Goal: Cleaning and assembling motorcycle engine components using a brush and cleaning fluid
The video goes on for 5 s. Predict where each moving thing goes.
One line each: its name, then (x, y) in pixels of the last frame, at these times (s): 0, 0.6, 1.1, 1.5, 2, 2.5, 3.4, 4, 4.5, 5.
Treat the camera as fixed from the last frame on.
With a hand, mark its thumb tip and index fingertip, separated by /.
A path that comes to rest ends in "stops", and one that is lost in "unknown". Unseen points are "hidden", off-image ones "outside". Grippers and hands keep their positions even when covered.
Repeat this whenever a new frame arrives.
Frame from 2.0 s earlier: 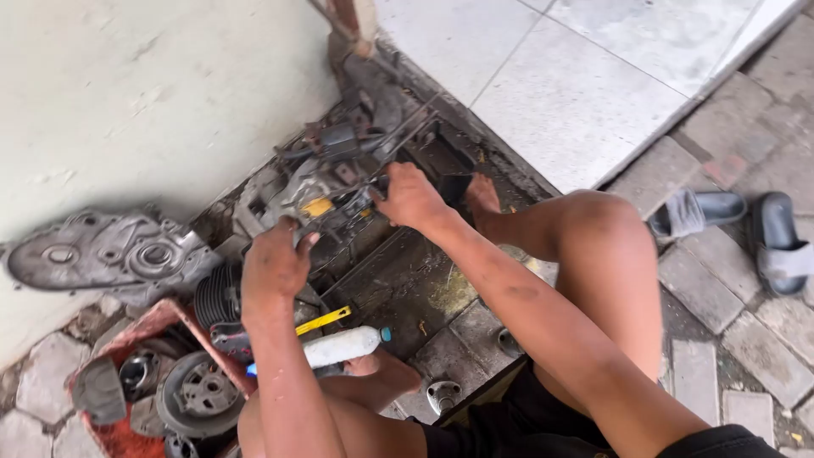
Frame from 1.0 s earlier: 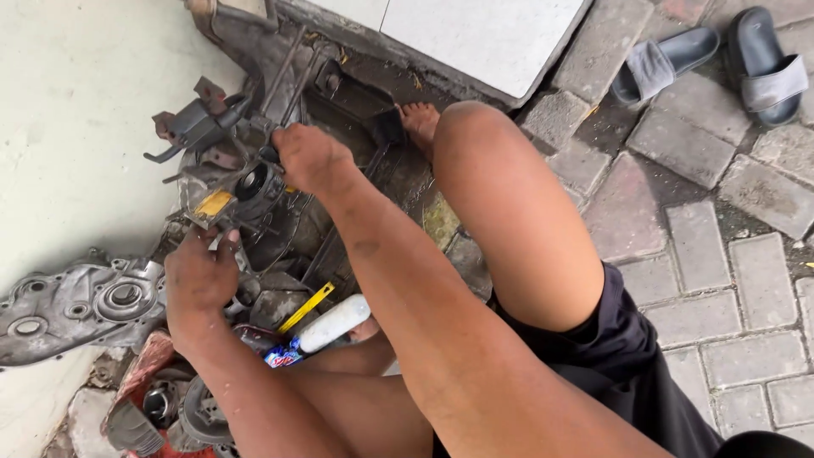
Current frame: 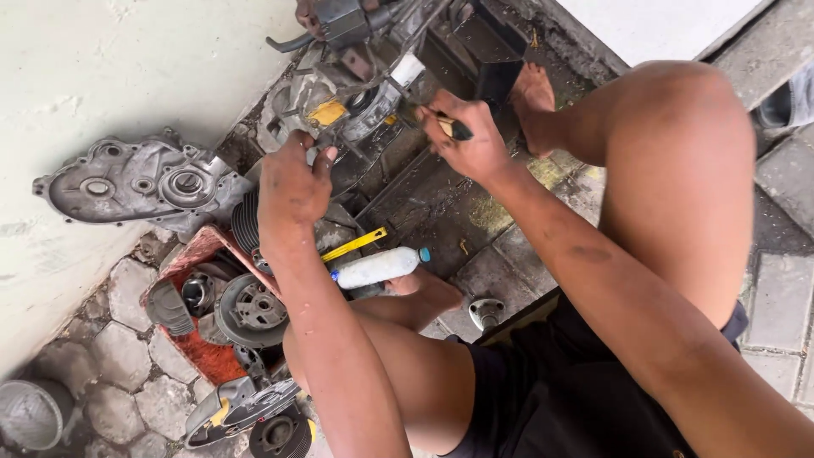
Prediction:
wooden paintbrush with black handle tip: (439, 120) (444, 147) (447, 142) (454, 127) (454, 133) (443, 124) (459, 165) (418, 159) stops
left hand: (332, 153)/(316, 152) (332, 151)/(318, 151) (331, 154)/(315, 153) (335, 157)/(314, 151) (340, 159)/(320, 152) (344, 164)/(327, 159) (339, 153)/(324, 151) (342, 153)/(320, 141) (351, 152)/(331, 145) (346, 145)/(330, 141)
right hand: (425, 102)/(422, 116) (428, 137)/(431, 151) (433, 124)/(432, 142) (445, 110)/(438, 128) (440, 108)/(435, 128) (431, 99)/(427, 118) (436, 153)/(442, 153) (414, 156)/(405, 156) (407, 151)/(398, 153) (410, 150)/(395, 155)

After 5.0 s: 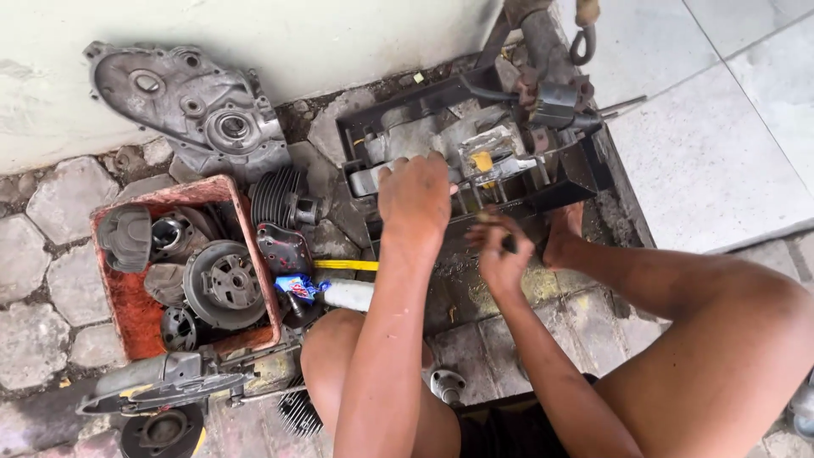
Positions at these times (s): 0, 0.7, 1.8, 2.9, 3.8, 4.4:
wooden paintbrush with black handle tip: (500, 232) (500, 233) (480, 223) (463, 240) (470, 211) (463, 213)
right hand: (496, 221)/(479, 217) (494, 223)/(481, 225) (479, 216)/(469, 212) (446, 232)/(445, 240) (460, 200)/(461, 194) (432, 214)/(443, 204)

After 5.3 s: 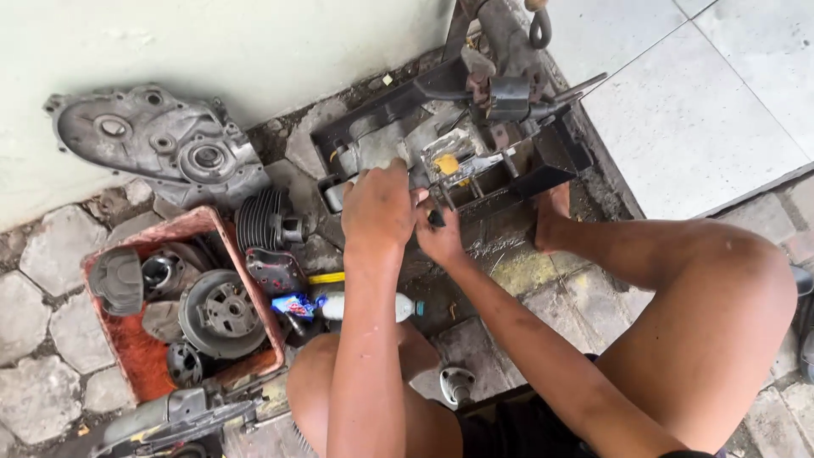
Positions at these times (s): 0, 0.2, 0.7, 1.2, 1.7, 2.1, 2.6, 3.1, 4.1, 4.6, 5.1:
wooden paintbrush with black handle tip: (435, 214) (454, 201) (443, 212) (431, 223) (430, 232) (419, 226) (494, 235) (561, 178) (561, 170) (554, 182) (549, 191)
right hand: (422, 210)/(417, 227) (444, 185)/(438, 205) (422, 199)/(417, 211) (412, 208)/(407, 227) (408, 229)/(402, 230) (413, 229)/(408, 229) (473, 245)/(469, 230) (538, 174)/(524, 166) (546, 151)/(527, 148) (543, 166)/(531, 157) (538, 181)/(526, 170)

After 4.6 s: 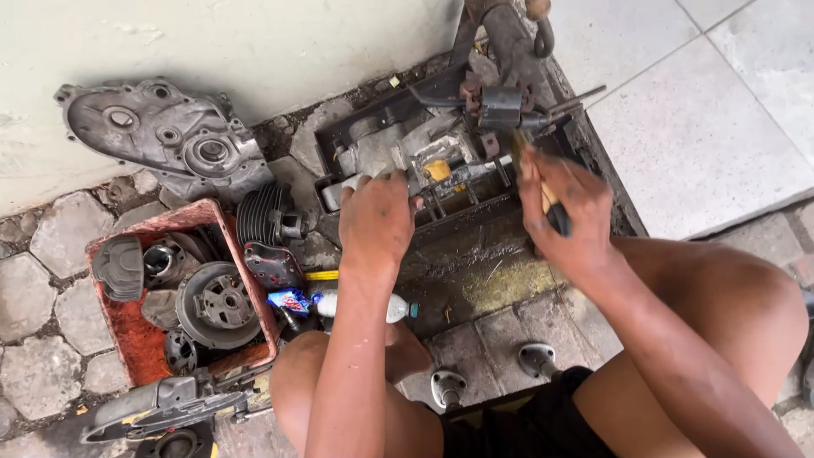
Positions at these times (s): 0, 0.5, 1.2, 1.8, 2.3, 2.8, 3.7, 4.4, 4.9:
wooden paintbrush with black handle tip: (542, 187) (536, 196) (598, 199) (583, 179) (496, 218) (495, 211) (488, 217) (478, 230) (475, 231)
left hand: (417, 202)/(399, 189) (421, 199)/(403, 187) (415, 204)/(399, 187) (427, 199)/(415, 192) (418, 198)/(419, 188) (424, 204)/(418, 193) (415, 212)/(409, 193) stops
right hand: (531, 170)/(520, 161) (526, 186)/(514, 174) (576, 191)/(569, 178) (582, 175)/(575, 168) (494, 220)/(492, 220) (501, 238)/(492, 223) (487, 242)/(484, 230) (479, 254)/(471, 236) (473, 248)/(470, 241)

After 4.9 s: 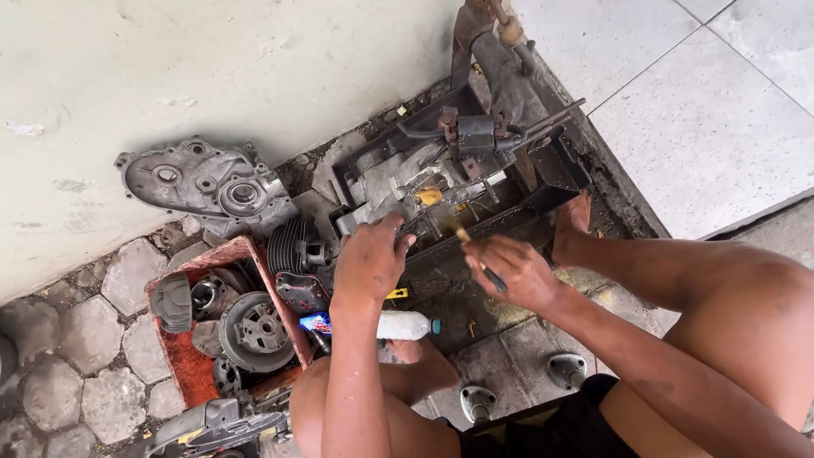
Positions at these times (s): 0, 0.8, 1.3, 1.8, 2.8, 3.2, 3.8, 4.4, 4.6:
wooden paintbrush with black handle tip: (469, 248) (495, 227) (532, 208) (531, 215) (483, 247) (485, 234) (484, 249) (469, 229) (463, 228)
left hand: (411, 239)/(403, 222) (413, 236)/(402, 222) (414, 238)/(401, 223) (414, 234)/(401, 219) (417, 242)/(405, 227) (420, 238)/(403, 224) (428, 240)/(405, 227) (400, 214)/(394, 194) (405, 217)/(397, 183)
right hand: (468, 264)/(466, 258) (489, 247)/(483, 238) (530, 212)/(520, 207) (531, 216)/(515, 207) (478, 253)/(467, 236) (479, 242)/(471, 230) (469, 245)/(457, 237) (451, 235)/(455, 242) (439, 229)/(441, 231)

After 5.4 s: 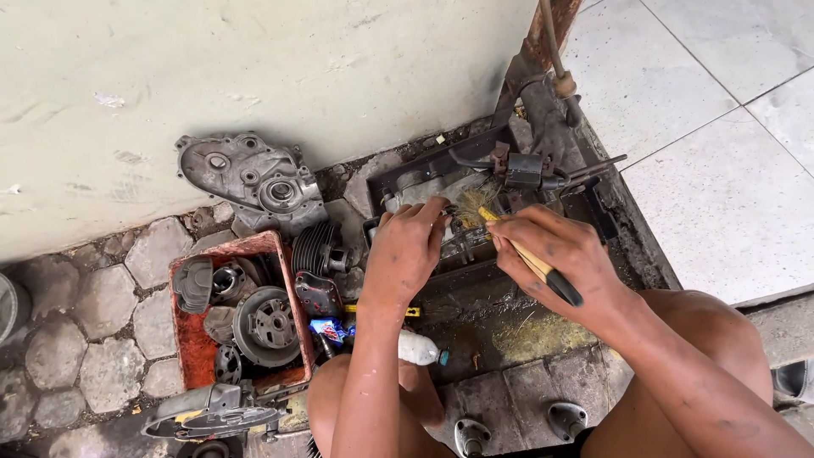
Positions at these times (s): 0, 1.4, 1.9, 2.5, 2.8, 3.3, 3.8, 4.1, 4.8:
wooden paintbrush with black handle tip: (521, 251) (505, 275) (497, 282) (500, 255) (501, 269) (487, 273) (489, 267) (492, 256) (514, 239)
left hand: (445, 220)/(449, 206) (447, 228)/(452, 200) (445, 232)/(451, 201) (450, 233)/(452, 203) (450, 233)/(450, 202) (451, 234)/(450, 203) (454, 242)/(450, 204) stops
right hand: (496, 245)/(490, 245) (492, 265)/(489, 263) (481, 276)/(478, 271) (492, 247)/(491, 248) (480, 263)/(485, 259) (471, 267)/(473, 260) (479, 256)/(480, 258) (482, 245)/(482, 249) (509, 228)/(507, 243)

